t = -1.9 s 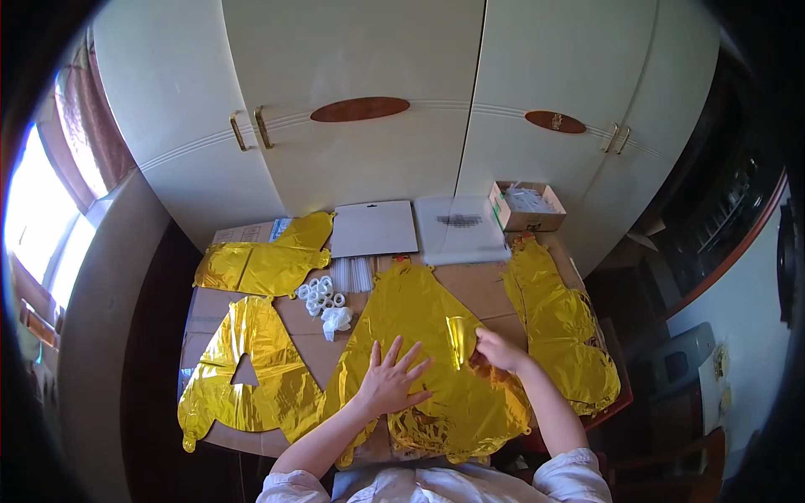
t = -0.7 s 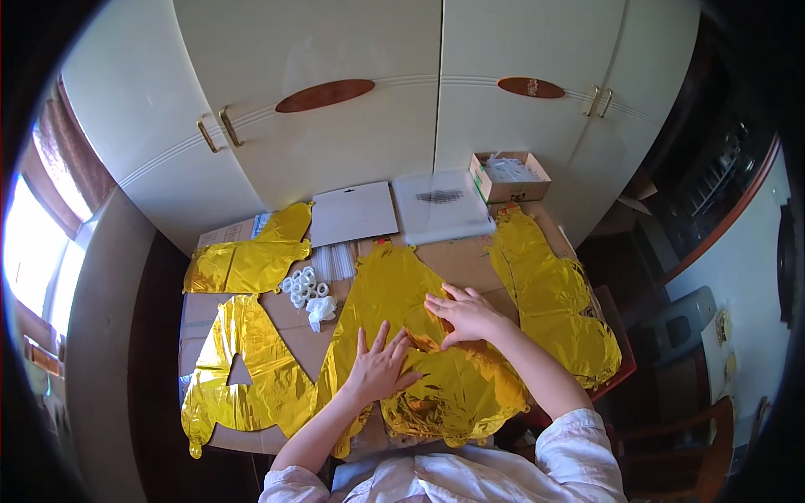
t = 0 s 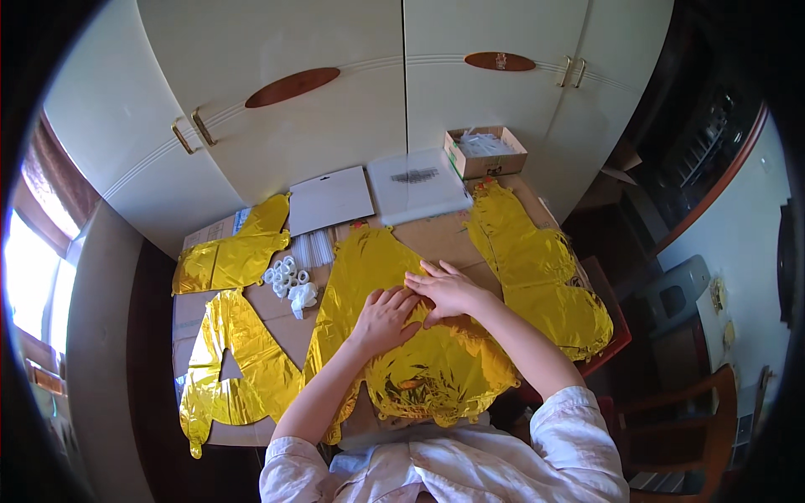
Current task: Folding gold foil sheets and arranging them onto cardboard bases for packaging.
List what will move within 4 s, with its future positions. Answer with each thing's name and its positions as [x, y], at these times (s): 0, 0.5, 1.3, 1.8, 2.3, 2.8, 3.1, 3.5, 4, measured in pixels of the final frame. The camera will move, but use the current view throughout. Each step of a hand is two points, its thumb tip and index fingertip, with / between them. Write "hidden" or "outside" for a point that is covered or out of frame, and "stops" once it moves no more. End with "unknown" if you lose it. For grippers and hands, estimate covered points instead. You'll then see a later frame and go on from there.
rounded gold foil balloon: [431, 360] [434, 359] [434, 365] [432, 363] [415, 361] [412, 367] stops
right hand: [429, 328]/[409, 280] [506, 385]/[519, 375] [516, 398]/[514, 389] [495, 394]/[499, 387] [454, 408]/[465, 402] [454, 392]/[451, 370] [450, 396]/[443, 375] [438, 403]/[428, 378] [431, 398]/[426, 367]

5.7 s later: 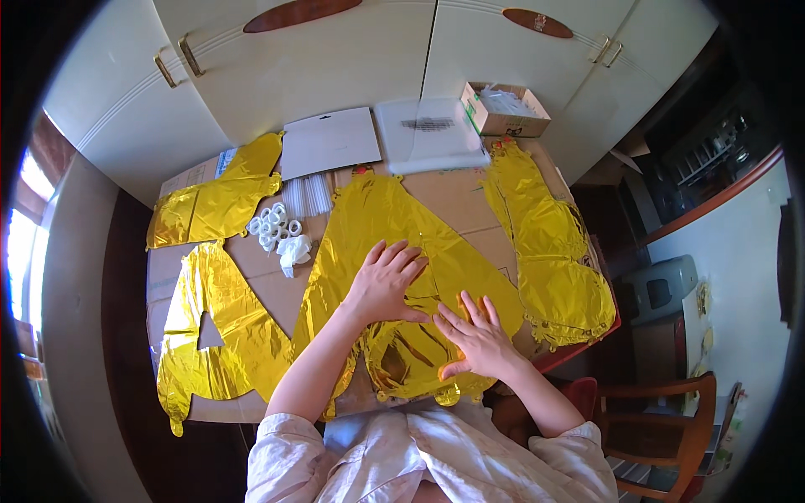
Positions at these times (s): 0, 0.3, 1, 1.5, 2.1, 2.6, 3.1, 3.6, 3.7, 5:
right hand: [441, 373]/[436, 317] [446, 361]/[441, 330] [451, 380]/[443, 331] [451, 377]/[449, 362] [443, 369]/[439, 325] [488, 362]/[510, 340] [469, 394]/[471, 387] [454, 394]/[453, 377] [463, 375]/[461, 359] [450, 381]/[440, 327]

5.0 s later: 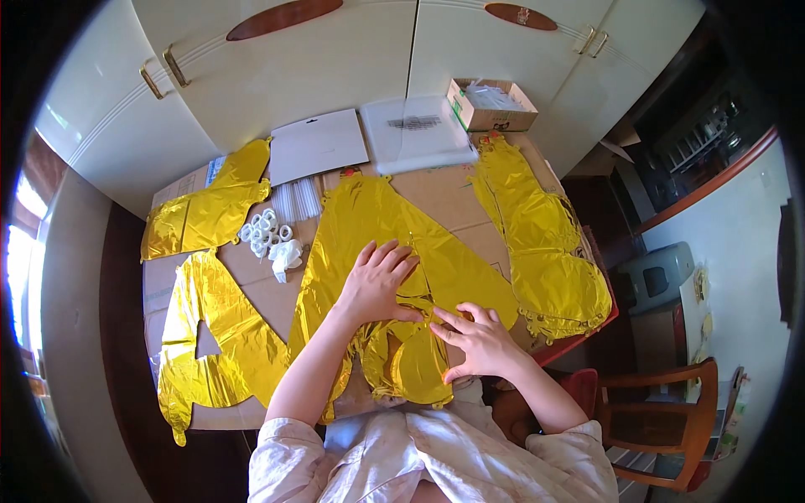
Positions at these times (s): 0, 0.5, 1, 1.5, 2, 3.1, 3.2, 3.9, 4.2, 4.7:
gold foil letter A balloon: [381, 243] [381, 243] [381, 243] [381, 243] [381, 243] [381, 256] [383, 256] [371, 268] stops
rounded gold foil balloon: [405, 342] [404, 340] [403, 341] [405, 342] [404, 340] [419, 346] [420, 345] [405, 359] [399, 363] [395, 366]
right hand: [448, 379]/[435, 325] [447, 380]/[429, 321] [439, 369]/[433, 337] [441, 377]/[437, 343] [450, 393]/[433, 342] [487, 309]/[501, 293] [492, 310]/[507, 292] [424, 349]/[428, 340] [399, 367]/[399, 352] [455, 415]/[451, 388]

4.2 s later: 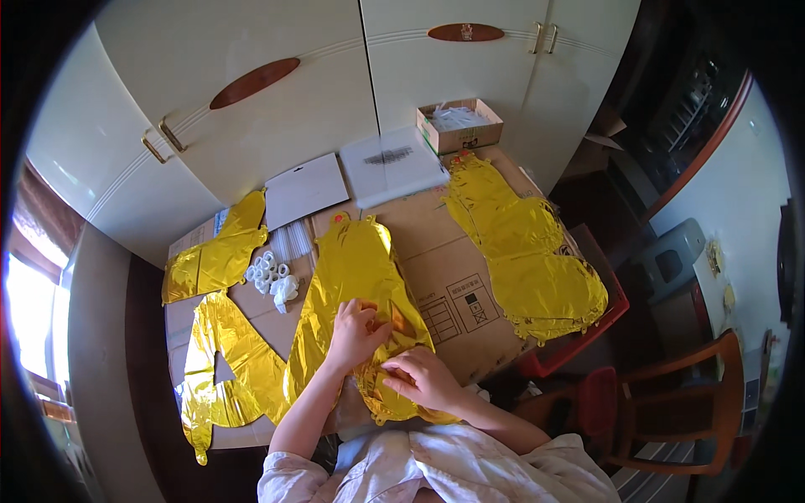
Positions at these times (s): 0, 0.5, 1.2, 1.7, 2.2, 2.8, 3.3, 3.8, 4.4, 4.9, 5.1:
gold foil letter A balloon: [358, 296] [362, 296] [362, 294] [359, 288] [364, 288] [371, 282] stops
rounded gold foil balloon: [392, 377] [391, 381] [392, 379] [391, 375] [396, 363] stops
left hand: [387, 327]/[376, 320] [375, 320]/[365, 320] [374, 318]/[364, 318] [374, 321]/[365, 316] [412, 319]/[419, 315] [388, 336]/[382, 300] [393, 346]/[384, 303] [397, 344]/[387, 301] [398, 342]/[389, 300] [422, 364]/[427, 332] [420, 363]/[427, 332]
right hand: [391, 380]/[389, 366] [455, 424]/[446, 397] [443, 410]/[420, 387] [432, 418]/[417, 382] [474, 377]/[485, 326] [465, 372]/[457, 355] [435, 390]/[434, 356] [435, 386]/[434, 355] [431, 389]/[426, 362] [431, 390]/[421, 369] [430, 391]/[421, 369]

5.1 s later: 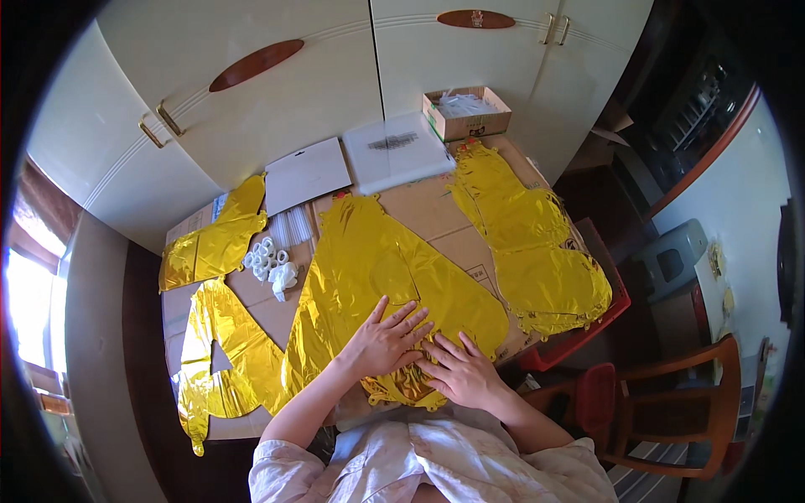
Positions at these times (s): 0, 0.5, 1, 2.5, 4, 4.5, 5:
gold foil letter A balloon: [372, 269] [372, 269] [372, 269] [370, 280] [361, 291] stops
left hand: [421, 354]/[429, 323] [420, 351]/[434, 326] [421, 348]/[435, 321] [421, 351]/[428, 322] [378, 342]/[376, 307] [407, 331]/[411, 303] [428, 321]/[418, 277]
right hand: [431, 384]/[422, 361] [452, 406]/[442, 384] [450, 342]/[448, 311] [473, 339]/[483, 305] [426, 367]/[418, 344] [429, 366]/[422, 347] [430, 364]/[423, 351]

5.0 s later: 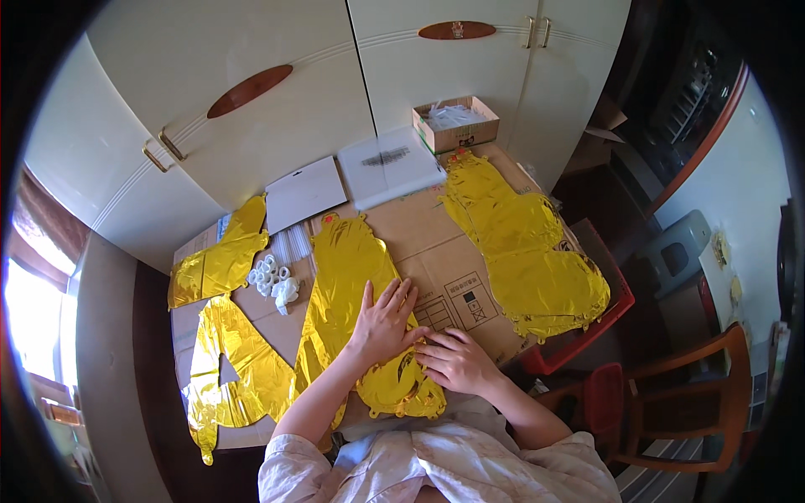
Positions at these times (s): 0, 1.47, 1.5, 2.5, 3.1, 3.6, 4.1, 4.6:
left hand: [426, 329]/[413, 287] [408, 310]/[399, 270] [408, 309]/[399, 270] [410, 312]/[400, 274] [402, 303]/[399, 273] [400, 300]/[396, 271] [400, 299]/[393, 269] [391, 279]/[385, 253]

